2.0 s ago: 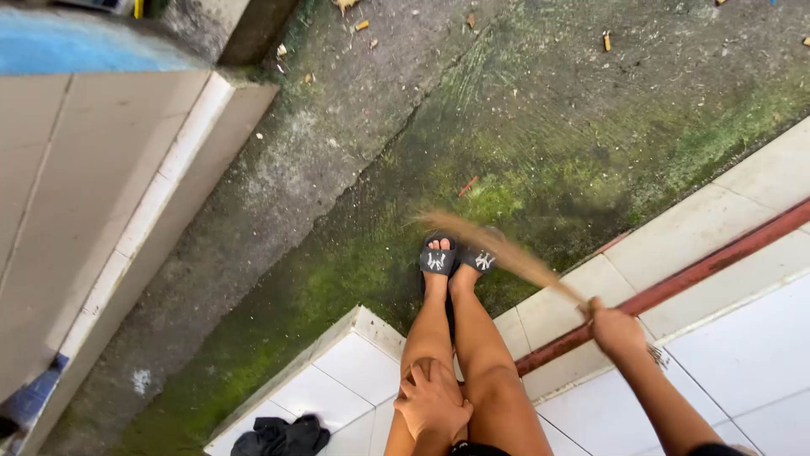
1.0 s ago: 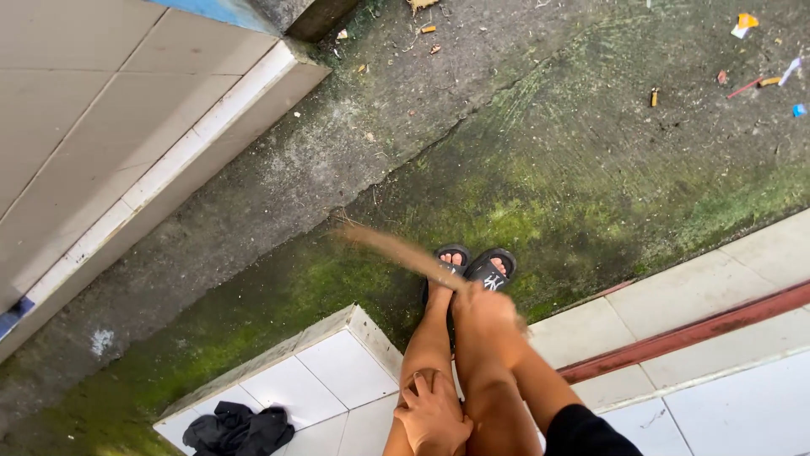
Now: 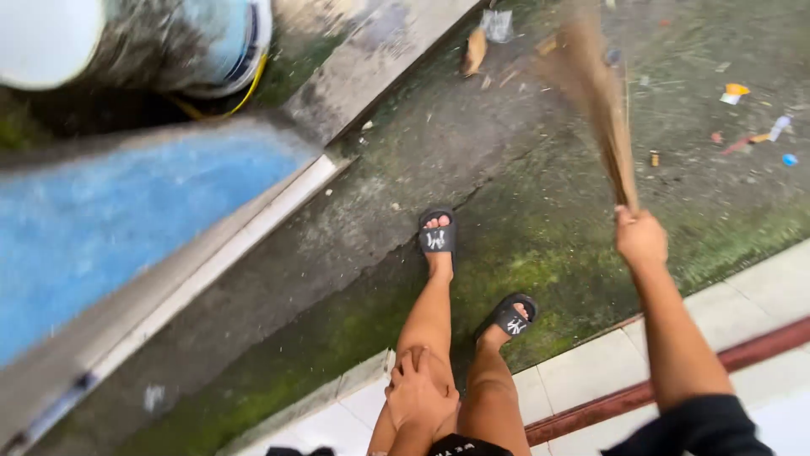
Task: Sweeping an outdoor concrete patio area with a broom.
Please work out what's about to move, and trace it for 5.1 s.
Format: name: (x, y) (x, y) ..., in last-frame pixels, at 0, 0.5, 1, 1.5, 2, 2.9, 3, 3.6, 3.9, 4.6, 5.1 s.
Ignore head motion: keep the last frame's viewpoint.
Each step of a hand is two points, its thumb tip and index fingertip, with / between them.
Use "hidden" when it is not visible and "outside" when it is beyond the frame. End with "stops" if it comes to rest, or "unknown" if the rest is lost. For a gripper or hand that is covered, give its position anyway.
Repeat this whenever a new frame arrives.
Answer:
stick broom: (610, 133) (454, 178) (416, 225) (443, 230) (777, 59) (683, 96) (747, 43) outside (695, 5) (744, 101) outside
left hand: (451, 392)/(422, 348) (449, 381)/(421, 332) (452, 365)/(423, 323) unknown
right hand: (620, 205)/(633, 222) (508, 242)/(516, 245) (472, 274)/(478, 275) (485, 282)/(491, 305) (553, 179)/(553, 185) (706, 178)/(707, 199) (742, 149)/(738, 173) outside (731, 112)/(730, 137) outside (788, 215)/(747, 224)

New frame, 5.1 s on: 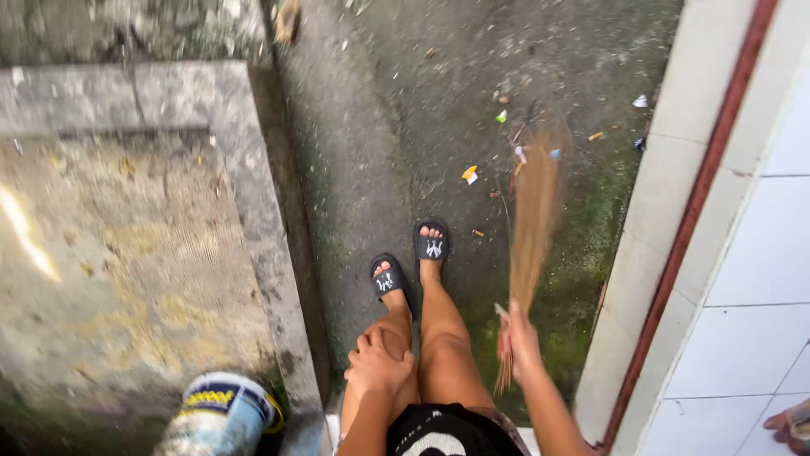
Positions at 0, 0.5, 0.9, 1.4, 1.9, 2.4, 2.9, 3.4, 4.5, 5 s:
stick broom: (528, 247) (410, 164) (512, 254) (553, 261) (525, 212) (549, 66) (538, 65) (554, 58) outside outside
left hand: (409, 358)/(375, 332) (388, 326)/(368, 287) (379, 312)/(363, 271) (357, 308)/(346, 265) (362, 292)/(357, 247) (391, 284)/(382, 237) (412, 283)/(394, 239) (430, 251)/(396, 217) (376, 224)/(348, 202) unknown
right hand: (516, 304)/(504, 325) (389, 194)/(378, 212) (459, 243)/(443, 248) (509, 259)/(490, 257) (483, 245)/(459, 243) (509, 134)/(496, 147) (499, 146)/(484, 160) (513, 131)/(498, 150) (274, 40)/(271, 69) outside/(212, 35)

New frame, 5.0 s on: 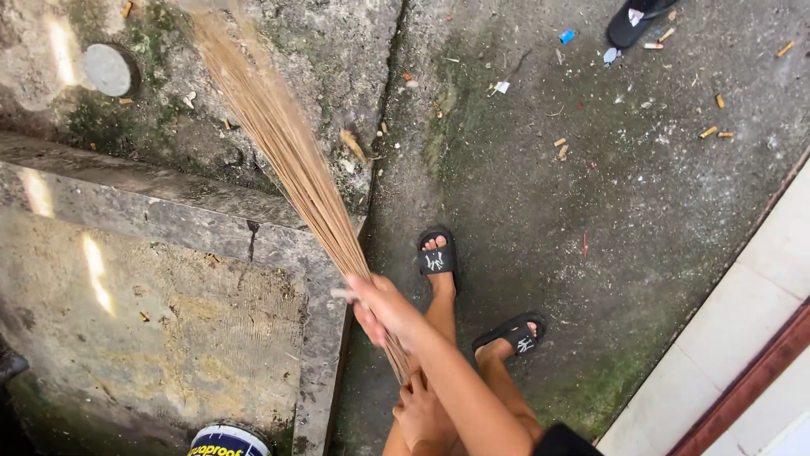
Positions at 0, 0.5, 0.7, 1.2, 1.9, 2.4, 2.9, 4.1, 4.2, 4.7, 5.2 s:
stick broom: (310, 190) (370, 212) (436, 200) (533, 263) (494, 171) (657, 221) (698, 170) outside outside outside outside
black flip-flop with white logo: (638, 18) (638, 18) (638, 18) (638, 18) (638, 18) (638, 18) (638, 18) outside outside outside outside
right hand: (354, 273)/(354, 296) (394, 291)/(394, 312) (408, 267)/(407, 271) (489, 270)/(477, 279) (470, 233)/(465, 230) (625, 259)/(613, 276) (687, 267)/(673, 272) outside/(741, 14) outside outside outside

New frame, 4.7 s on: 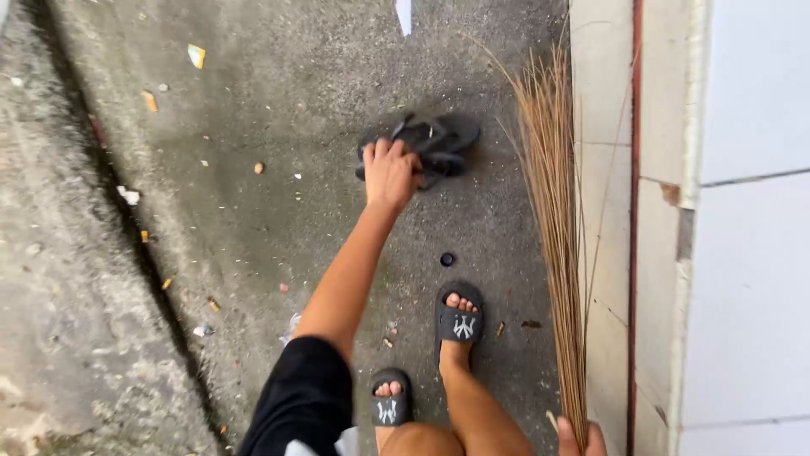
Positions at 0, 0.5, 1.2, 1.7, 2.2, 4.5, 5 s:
stick broom: (562, 260) (411, 417) outside outside outside hidden outside
black flip-flop with white logo: (424, 165) (302, 281) (405, 403) outside outside stops
black flip-flop: (433, 132) (236, 250) (376, 402) outside outside stops
left hand: (419, 178)/(417, 172) (285, 312)/(235, 297) outside outside outside unknown
right hand: (568, 415)/(576, 427) outside outside outside outside outside outside

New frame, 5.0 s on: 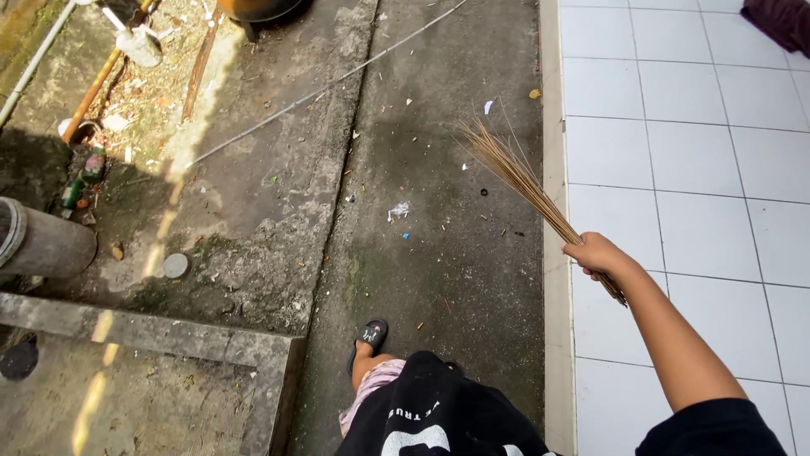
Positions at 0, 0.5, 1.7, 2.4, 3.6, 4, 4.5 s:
stick broom: (538, 199) (532, 230) (397, 251) (408, 337) (333, 324) (339, 227) (340, 270)
right hand: (562, 248)/(577, 257) (540, 281)/(548, 290) (392, 299)/(394, 305) (393, 346)/(383, 349) (368, 348)/(371, 352) (358, 243)/(369, 248) (343, 301)/(341, 308)

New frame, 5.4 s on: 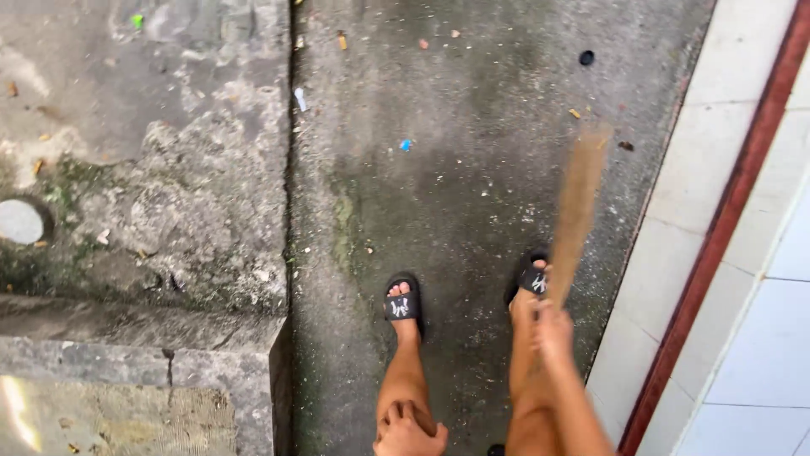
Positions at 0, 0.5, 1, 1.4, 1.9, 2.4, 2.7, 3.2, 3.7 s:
stick broom: (570, 241) (639, 208) (608, 167) (505, 136) (452, 47) outside (365, 100) (355, 122) (387, 97)
left hand: (441, 432)/(404, 400) (486, 405)/(442, 385) (570, 375)/(514, 331) (604, 328)/(547, 288) (590, 301)/(530, 271) (558, 283)/(537, 271) (577, 276)/(548, 268) unknown
right hand: (542, 298)/(534, 313) (595, 265)/(582, 272) (630, 209)/(622, 217) (546, 205)/(541, 212) (495, 119)/(490, 130) (447, 23)/(451, 11) (431, 143)/(434, 148) (409, 170)/(418, 176) (425, 153)/(431, 162)

